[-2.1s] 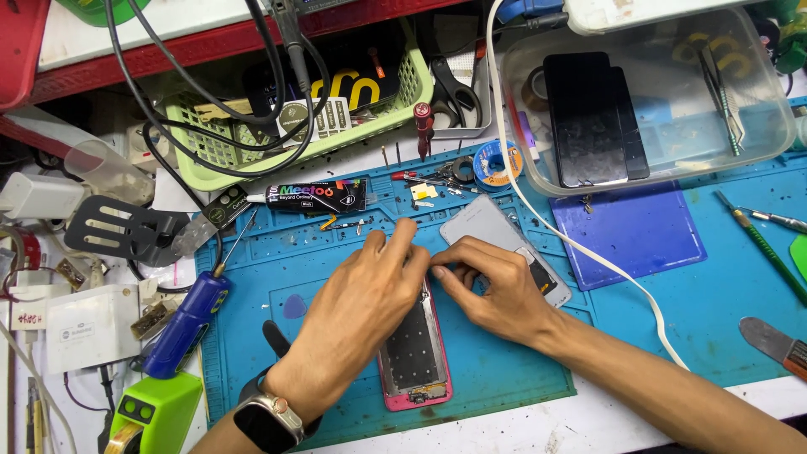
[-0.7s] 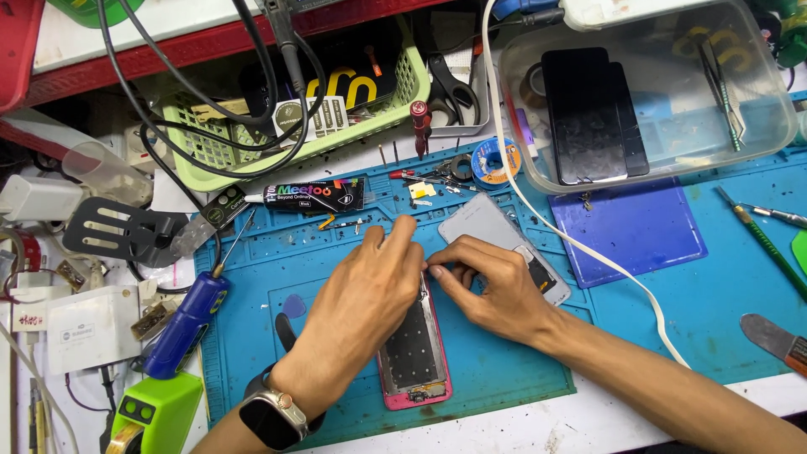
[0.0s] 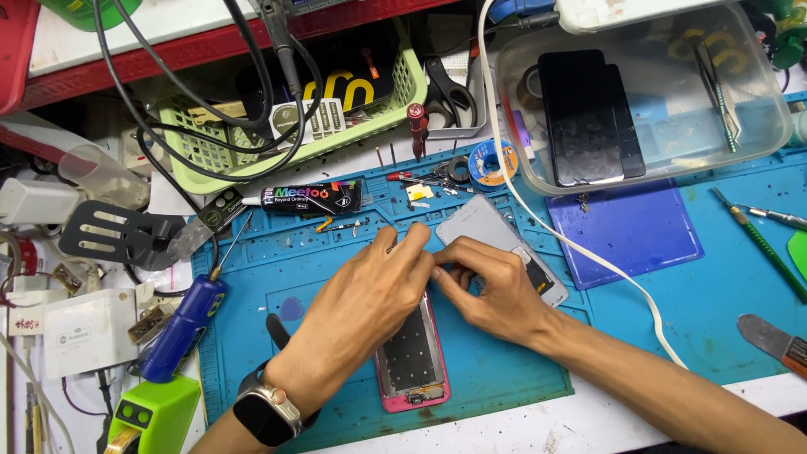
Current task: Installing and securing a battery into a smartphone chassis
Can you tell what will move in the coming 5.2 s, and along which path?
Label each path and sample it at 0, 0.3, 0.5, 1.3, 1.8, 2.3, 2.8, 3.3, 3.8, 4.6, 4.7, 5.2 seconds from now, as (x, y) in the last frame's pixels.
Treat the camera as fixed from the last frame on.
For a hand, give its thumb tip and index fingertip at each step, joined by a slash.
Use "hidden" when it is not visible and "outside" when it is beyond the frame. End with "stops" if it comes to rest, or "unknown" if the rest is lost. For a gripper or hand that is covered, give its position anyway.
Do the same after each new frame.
left hand: (396, 263)/(405, 269) (394, 268)/(391, 266) (397, 263)/(406, 275) (396, 261)/(407, 278) (374, 271)/(394, 261) (378, 270)/(393, 265) (373, 273)/(389, 270) (365, 270)/(381, 272) (379, 266)/(377, 274) (359, 301)/(377, 293) (342, 307)/(354, 315) (328, 313)/(344, 313)
right hand: (433, 271)/(432, 269) (431, 273)/(427, 268) (435, 271)/(433, 272) (436, 271)/(429, 270) (428, 278)/(421, 266) (423, 281)/(421, 271) (426, 278)/(423, 275) (429, 275)/(425, 271) (425, 279)/(424, 277) (418, 296)/(412, 281) (417, 295)/(412, 278) (422, 287)/(415, 281)

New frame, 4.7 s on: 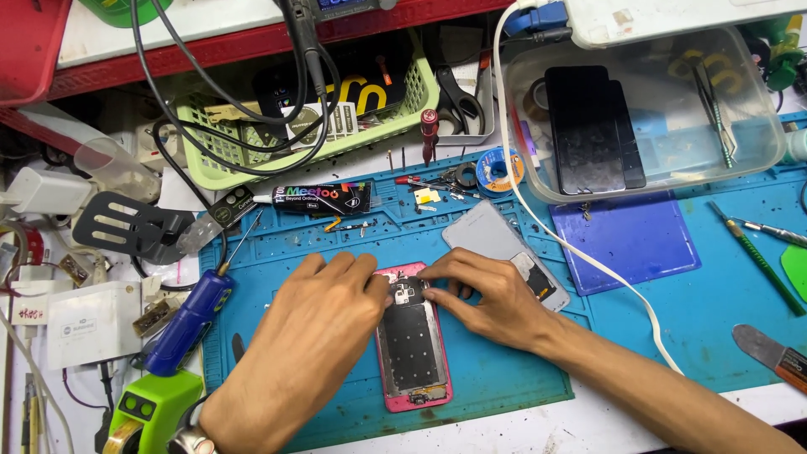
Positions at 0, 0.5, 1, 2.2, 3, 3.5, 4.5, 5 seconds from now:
left hand: (350, 304)/(362, 312) (335, 310)/(350, 310) (337, 317)/(363, 303) (331, 331)/(365, 304) (337, 313)/(352, 309) (373, 304)/(354, 301) (344, 314)/(357, 307) (337, 319)/(364, 297)

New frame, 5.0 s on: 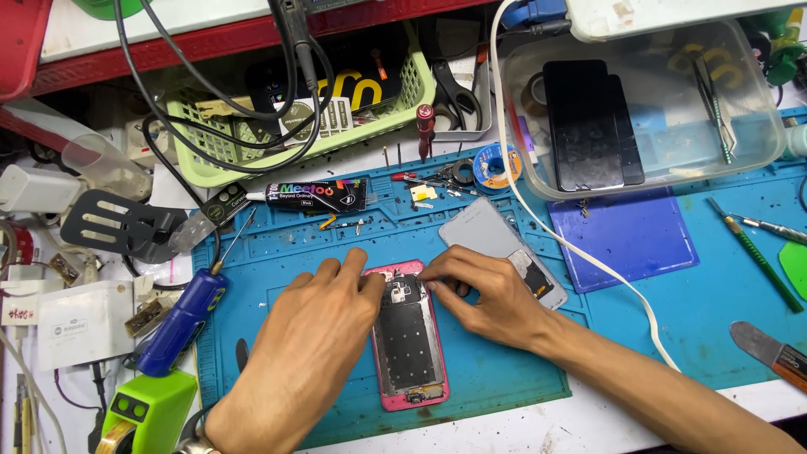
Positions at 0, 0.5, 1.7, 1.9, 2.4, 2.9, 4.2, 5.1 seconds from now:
left hand: (333, 318)/(360, 295) (368, 306)/(386, 297) (353, 303)/(383, 288) (347, 305)/(380, 290) (348, 306)/(379, 289) (362, 367)/(374, 371) (415, 385)/(410, 396) (429, 387)/(422, 382)
right hand: (429, 283)/(420, 280) (420, 314)/(417, 295) (424, 296)/(424, 285) (425, 291)/(425, 284) (425, 290)/(422, 284) (420, 328)/(415, 297) (425, 372)/(406, 335) (430, 367)/(408, 335)

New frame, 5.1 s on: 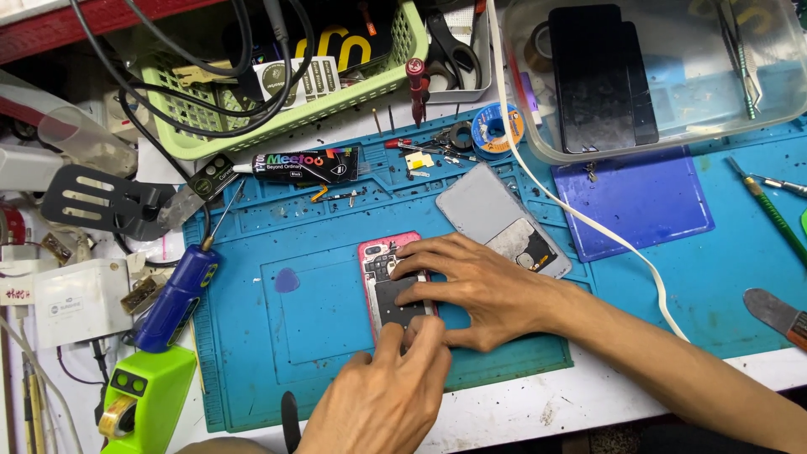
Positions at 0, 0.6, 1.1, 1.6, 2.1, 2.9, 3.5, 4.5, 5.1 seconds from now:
left hand: (425, 357)/(418, 352) (423, 361)/(417, 363) (395, 358)/(393, 359) (416, 359)/(414, 364) (411, 349)/(398, 363) (406, 356)/(404, 358) (424, 363)/(417, 359) (404, 363)/(406, 356) (406, 360)/(394, 364)

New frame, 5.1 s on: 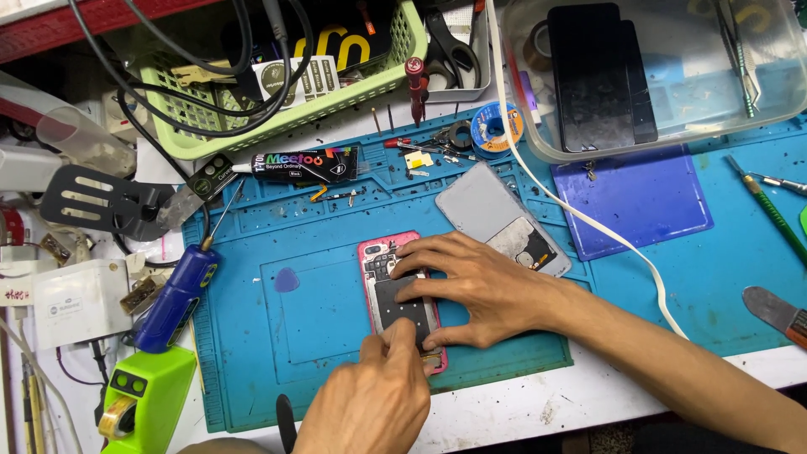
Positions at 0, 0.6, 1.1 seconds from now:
left hand: (407, 359)/(395, 363) (399, 359)/(395, 370) (407, 361)/(408, 352)

